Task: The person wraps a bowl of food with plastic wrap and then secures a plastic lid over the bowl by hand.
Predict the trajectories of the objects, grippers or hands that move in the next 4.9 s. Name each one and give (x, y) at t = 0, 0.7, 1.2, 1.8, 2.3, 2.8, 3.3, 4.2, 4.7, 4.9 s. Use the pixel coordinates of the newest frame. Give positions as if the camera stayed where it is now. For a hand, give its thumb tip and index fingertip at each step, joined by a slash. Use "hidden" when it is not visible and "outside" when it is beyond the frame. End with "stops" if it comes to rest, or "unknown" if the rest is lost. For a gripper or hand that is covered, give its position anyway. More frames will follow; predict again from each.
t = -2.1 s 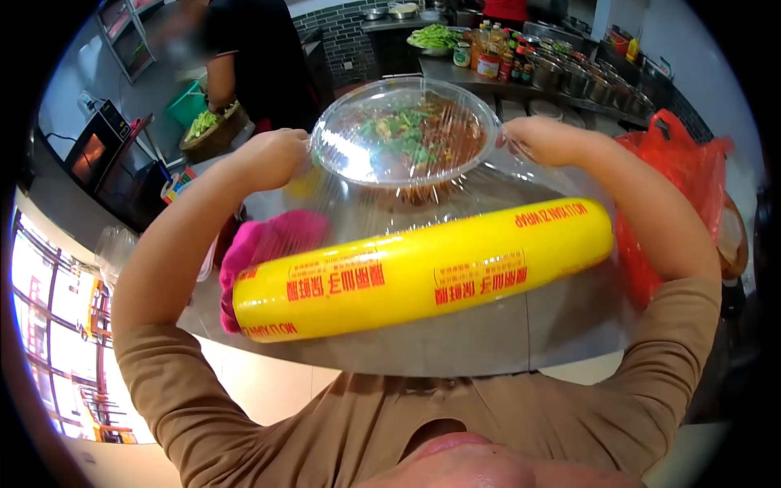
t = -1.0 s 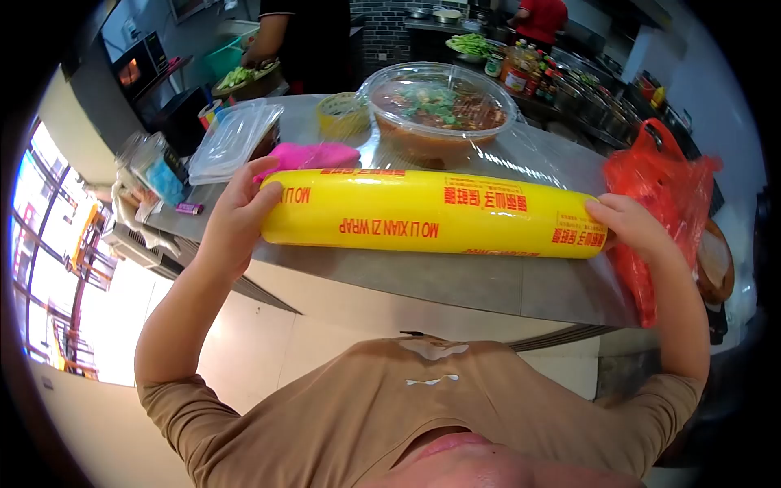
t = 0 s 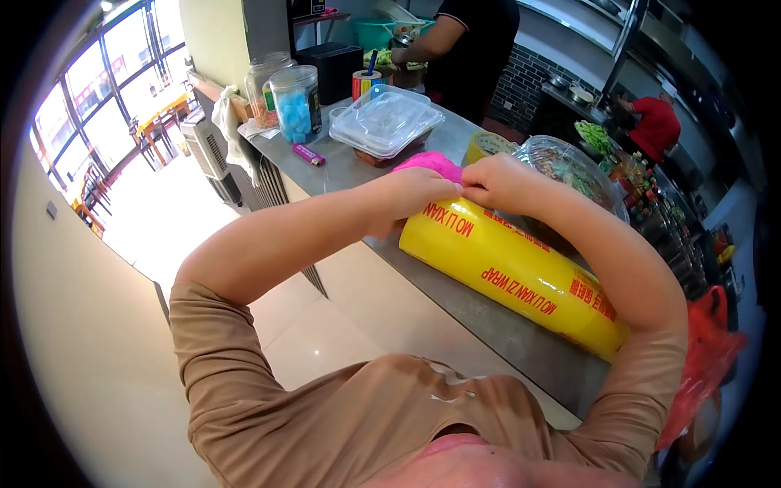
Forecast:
yellow plastic wrap roll: (512, 268) (511, 274) (509, 273) (507, 271) (507, 268) (529, 267) (529, 267) (521, 267) (525, 273) (523, 274)
clear plastic wrap sheet: (567, 177) (573, 183) (582, 194) (588, 200) (586, 201) (593, 188) (600, 173) (583, 177) (578, 188) (582, 175)
left hand: (459, 193)/(454, 199) (465, 197)/(463, 206) (463, 200)/(462, 206) (455, 198)/(455, 203) (456, 197)/(455, 202) (457, 192)/(459, 188) (476, 188)/(467, 197) (476, 246)/(490, 207) (446, 286)/(508, 219) (443, 289)/(505, 222)
right hand: (460, 195)/(469, 194) (461, 195)/(467, 191) (457, 190)/(462, 188) (456, 189)/(462, 184) (450, 190)/(460, 183) (474, 165)/(465, 167) (480, 193)/(479, 191) (480, 201)/(482, 206) (496, 220)/(496, 215) (516, 226)/(513, 225)

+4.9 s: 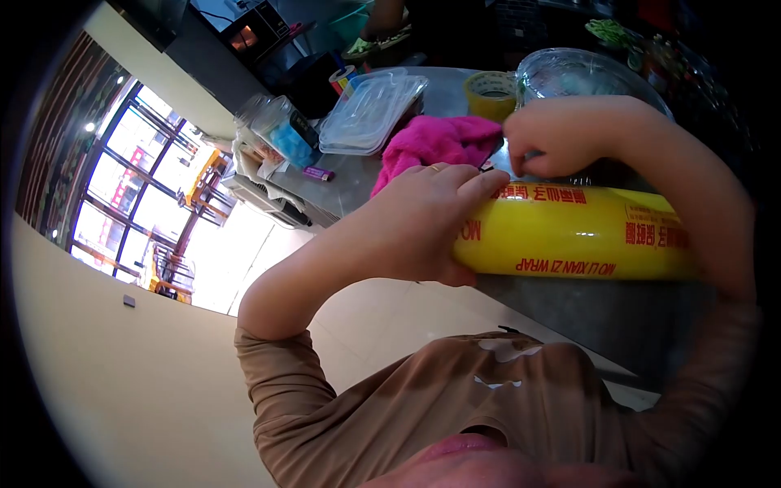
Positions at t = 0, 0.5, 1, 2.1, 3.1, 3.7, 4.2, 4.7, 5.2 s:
yellow plastic wrap roll: (552, 232) (555, 244) (565, 253) (580, 242) (592, 262) (570, 260) (561, 270) (572, 268) (596, 279)
clear plastic wrap sheet: (588, 81) (594, 96) (599, 101) (606, 101) (618, 106) (606, 107) (602, 106) (610, 105) (619, 117)
left hand: (460, 275)/(505, 177) (454, 287)/(504, 188) (448, 303)/(499, 198) (533, 296)/(586, 176) (536, 301)/(598, 213) (508, 299)/(575, 216) (511, 310)/(585, 231) (505, 307)/(574, 226) (489, 307)/(571, 240)
right hand: (531, 173)/(531, 171) (548, 171)/(541, 160) (572, 183)/(568, 175) (610, 190)/(603, 187) (591, 191)/(596, 185) (606, 205)/(611, 197) (589, 198)/(594, 192) (623, 214)/(625, 211) (632, 222)/(633, 215)

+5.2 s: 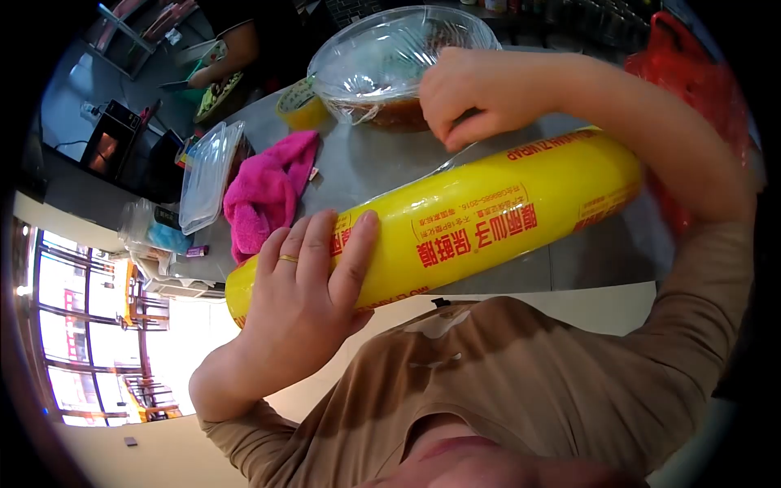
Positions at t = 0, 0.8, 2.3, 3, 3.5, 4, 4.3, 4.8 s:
yellow plastic wrap roll: (437, 232) (393, 250) (384, 241) (434, 236) (405, 239) (373, 246) (377, 250) (369, 240)
left hand: (351, 307)/(368, 216) (352, 301)/(363, 215) (338, 297)/(347, 211) (322, 302)/(342, 212) (315, 310)/(328, 216) (304, 307)/(314, 217) (305, 308)/(315, 219) (312, 297)/(312, 214)
right hand: (463, 151)/(462, 143) (502, 142)/(497, 135) (515, 113)/(507, 114) (507, 118)/(507, 116) (520, 121)/(522, 112) (523, 115)/(524, 115) (537, 117)/(538, 121) (514, 129)/(519, 120)

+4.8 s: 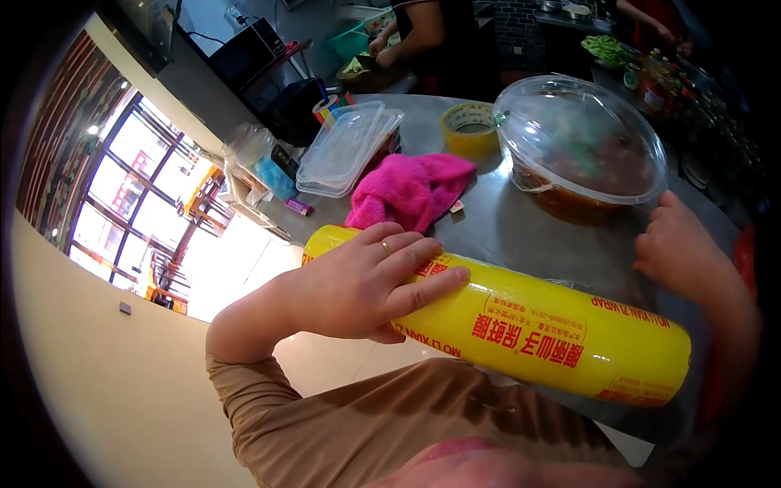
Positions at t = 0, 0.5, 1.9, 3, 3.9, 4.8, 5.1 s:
yellow plastic wrap roll: (498, 317) (496, 316) (482, 327) (562, 343) (561, 351) (567, 379) (528, 352)
clear plastic wrap sheet: (580, 142) (578, 141) (576, 143) (604, 158) (596, 152) (611, 163) (600, 154)
left hand: (414, 332)/(466, 271) (417, 331)/(467, 275) (396, 333)/(451, 281) (619, 384)/(647, 291) (634, 399)/(625, 324) (618, 422)/(628, 345) (620, 416)/(620, 339)
right hand: (642, 266)/(649, 259) (624, 257)/(641, 246) (662, 258)/(650, 263) (636, 265)/(629, 263) (631, 242)/(625, 237) (646, 268)/(638, 272) (654, 269)/(645, 269)

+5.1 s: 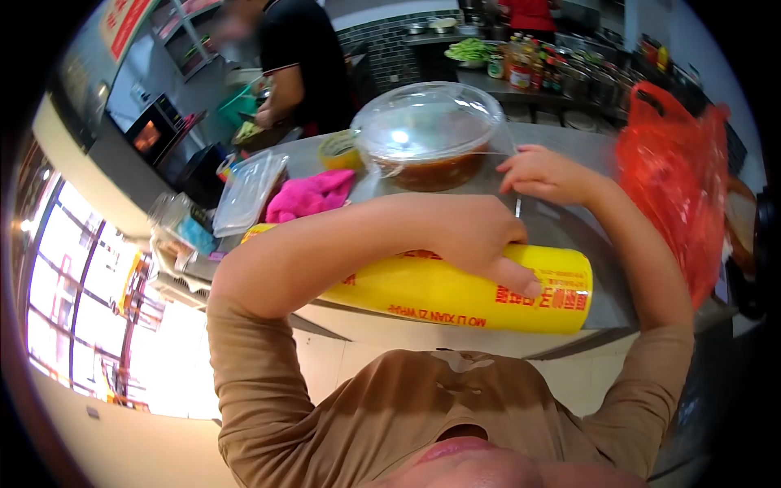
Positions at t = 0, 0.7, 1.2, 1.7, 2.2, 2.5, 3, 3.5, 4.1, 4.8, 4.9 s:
yellow plastic wrap roll: (421, 283) (416, 287) (418, 305) (428, 324) (496, 290) (622, 136) (631, 109) (757, 214) hidden hidden hidden
clear plastic wrap sheet: (427, 124) (416, 126) (426, 125) (461, 148) stops
left hand: (531, 294)/(507, 249) (521, 319)/(499, 258) (511, 337)/(500, 273) (483, 378)/(519, 311) (509, 353)/(551, 242) (728, 144)/(640, 21) unknown
right hand: (518, 191)/(512, 195) (514, 203)/(519, 197) (503, 189)/(513, 185) (490, 218)/(490, 210) (570, 268)/(553, 248) (581, 300)/(632, 164) (614, 116)/(645, 54) unknown

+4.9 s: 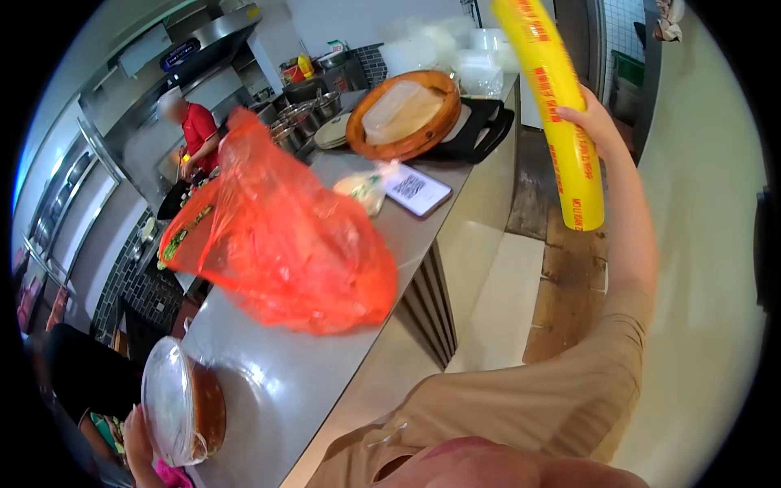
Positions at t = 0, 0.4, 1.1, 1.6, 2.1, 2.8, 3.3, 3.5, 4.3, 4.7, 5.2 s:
yellow plastic wrap roll: (561, 104) (482, 48) (441, 73) (461, 84) (474, 80) stops
clear round plastic container: hidden hidden hidden (463, 30) (463, 30) (450, 29) (453, 25) (455, 20) hidden hidden (467, 54)
left hand: (136, 407)/(147, 406) (152, 444)/(158, 440) (169, 459)/(167, 453) (216, 416)/(212, 415) (241, 397)/(237, 397) (378, 440)/(363, 441) (448, 472)/(430, 472) outside outside (657, 480)/outside (684, 453)/(673, 469)
right hand: (555, 107)/(567, 88) (474, 52)/(469, 29) (435, 77)/(429, 58) (470, 75)/(453, 72) (505, 28)/(503, 27) (457, 16)/(457, 17) (463, 14)/(455, 13) (460, 10)/(452, 7) outside outside (475, 27)/(478, 25)

